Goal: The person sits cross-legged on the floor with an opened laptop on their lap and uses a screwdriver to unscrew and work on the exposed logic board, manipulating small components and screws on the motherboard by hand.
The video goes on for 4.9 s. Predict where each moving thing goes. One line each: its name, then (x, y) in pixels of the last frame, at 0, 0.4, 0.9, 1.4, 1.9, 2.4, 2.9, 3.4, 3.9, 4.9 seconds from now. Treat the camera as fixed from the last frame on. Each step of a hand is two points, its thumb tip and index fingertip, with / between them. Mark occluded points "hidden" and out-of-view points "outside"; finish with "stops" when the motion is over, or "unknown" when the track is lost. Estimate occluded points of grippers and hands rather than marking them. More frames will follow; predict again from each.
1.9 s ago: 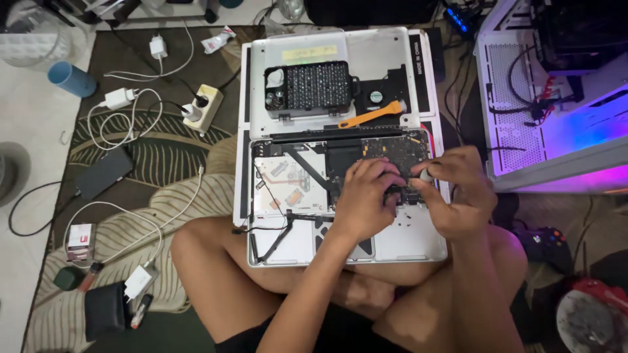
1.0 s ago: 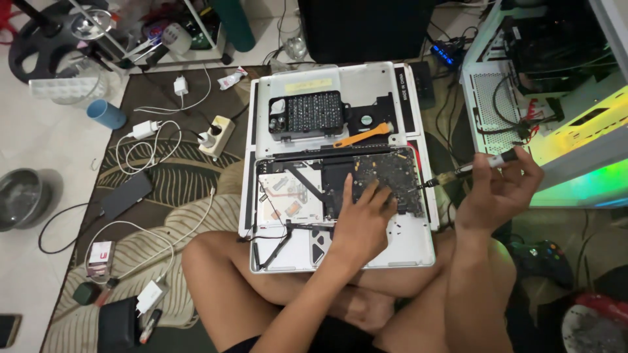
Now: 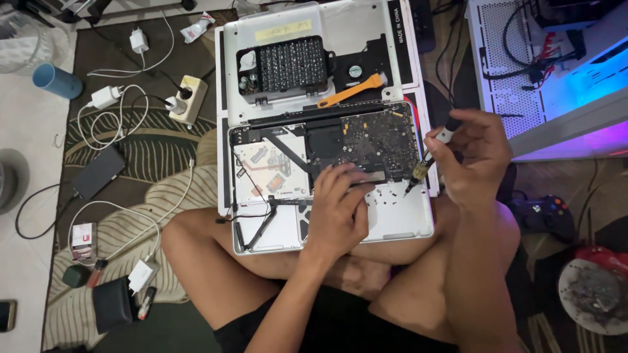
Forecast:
precision screwdriver: (432, 153) (416, 160) (417, 159) (415, 155) (416, 145) (416, 142) (418, 141) (416, 141) (417, 142) (425, 140)
left hand: (362, 194)/(375, 188) (364, 195)/(374, 187) (377, 214)/(379, 200) (376, 203)/(374, 204) (355, 188)/(356, 184) (358, 181)/(357, 173) (360, 179)/(359, 172) (358, 176)/(356, 169) (360, 176)/(356, 170) (378, 166)/(376, 164)
right hand: (430, 141)/(457, 114) (412, 156)/(435, 126) (427, 142)/(451, 116) (429, 137)/(456, 110) (439, 134)/(472, 109) (447, 130)/(476, 113) (452, 130)/(477, 114) (441, 137)/(476, 114) (437, 137)/(468, 118) (451, 124)/(467, 117)

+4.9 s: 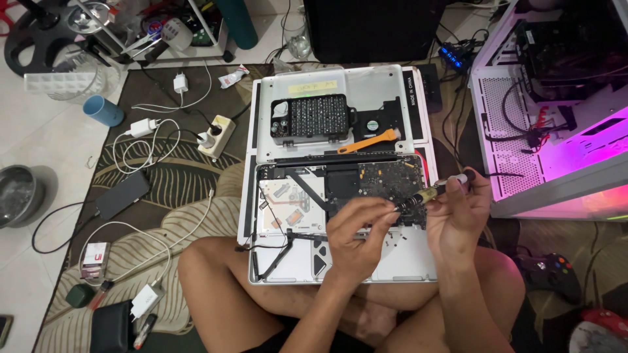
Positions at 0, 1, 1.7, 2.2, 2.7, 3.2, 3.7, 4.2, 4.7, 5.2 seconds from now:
precision screwdriver: (435, 191) (431, 191) (430, 188) (444, 181) (411, 185) (396, 194) (392, 196) (377, 195) (369, 187) (367, 185)
left hand: (396, 209)/(395, 207) (387, 212)/(383, 204) (389, 214)/(380, 203) (345, 222)/(337, 203) (346, 224)/(338, 202) (345, 226)/(343, 211) (350, 227)/(347, 212) (357, 225)/(353, 216) (354, 212)/(352, 209) (355, 212)/(354, 206)
right hand: (459, 180)/(473, 175) (460, 178)/(479, 173) (455, 177)/(476, 172) (465, 174)/(495, 170) (420, 185)/(463, 167) (396, 198)/(428, 181) (391, 199)/(419, 181) (371, 204)/(388, 178) (363, 198)/(374, 170) (361, 195)/(369, 172)

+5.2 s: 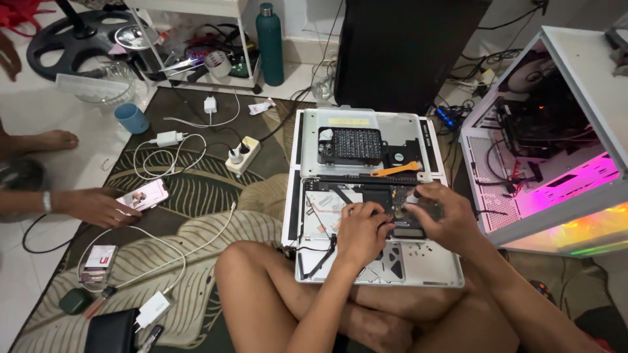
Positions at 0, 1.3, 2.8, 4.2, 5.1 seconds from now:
precision screwdriver: (412, 199) (426, 199) (433, 199) (430, 206) (433, 205)
right hand: (406, 207)/(416, 188) (430, 205)/(449, 184) (443, 200)/(468, 179) (407, 218)/(435, 193) (410, 218)/(432, 195)

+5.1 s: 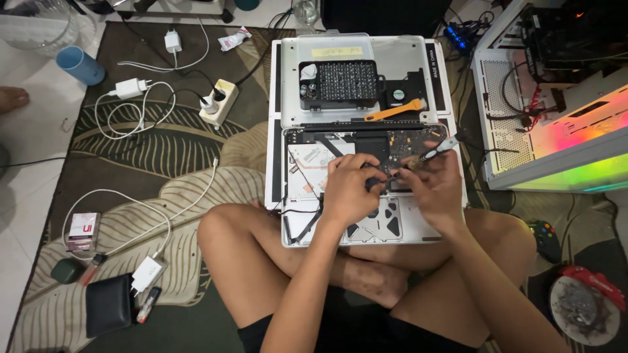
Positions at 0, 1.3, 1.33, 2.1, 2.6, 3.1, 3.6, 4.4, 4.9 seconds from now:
right hand: (401, 171)/(426, 142) (410, 162)/(436, 141) (411, 162)/(436, 142) (410, 160)/(434, 142) (405, 165)/(432, 143) (395, 170)/(434, 130) (400, 174)/(455, 132) (375, 175)/(439, 135) (379, 172)/(450, 116)

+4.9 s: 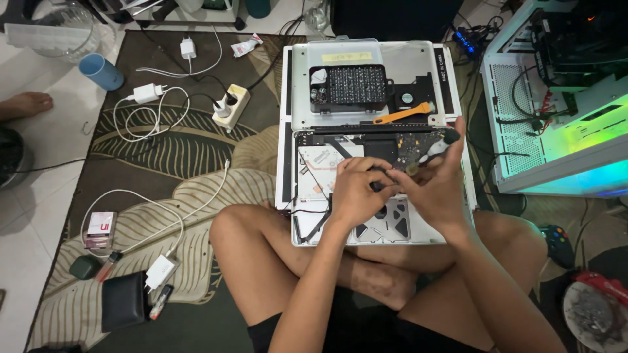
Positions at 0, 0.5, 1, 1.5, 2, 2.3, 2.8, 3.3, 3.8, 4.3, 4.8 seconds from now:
precision screwdriver: (432, 154) (438, 155) (439, 153) (441, 154) (441, 155) (440, 156) (442, 157) (443, 162) (443, 161) (444, 161) (439, 162)
right hand: (388, 171)/(459, 117) (402, 173)/(447, 126) (424, 163)/(479, 118) (426, 163)/(484, 117) (427, 164)/(481, 121) (424, 163)/(480, 123) (424, 165)/(485, 130) (418, 163)/(484, 133) (420, 164)/(484, 136) (427, 164)/(483, 137) (420, 167)/(472, 137)

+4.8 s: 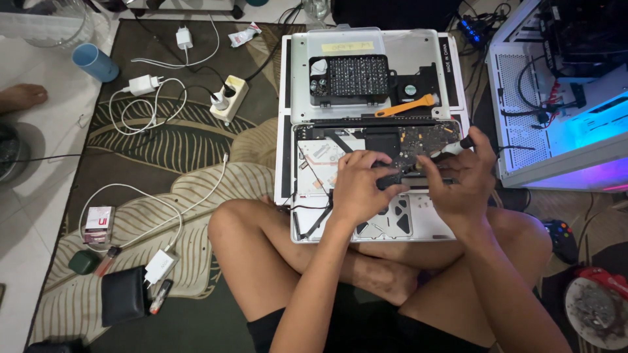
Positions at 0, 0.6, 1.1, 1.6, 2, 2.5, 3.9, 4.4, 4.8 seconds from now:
precision screwdriver: (442, 155) (438, 154) (431, 155) (428, 155) (427, 155) (427, 155) (424, 158) stops
left hand: (403, 191)/(396, 175) (404, 190)/(397, 176) (402, 190)/(397, 177) (402, 191)/(397, 178) (402, 191)/(397, 178) (400, 189)/(395, 178) (388, 184)/(395, 179) (380, 182)/(396, 178) (380, 181)/(394, 178)
right hand: (422, 160)/(476, 128) (417, 160)/(467, 128) (414, 163)/(457, 130) (413, 163)/(451, 130) (410, 164)/(448, 129) (409, 162)/(448, 129) (416, 167)/(442, 134) (409, 170)/(436, 136) (419, 168)/(441, 136)

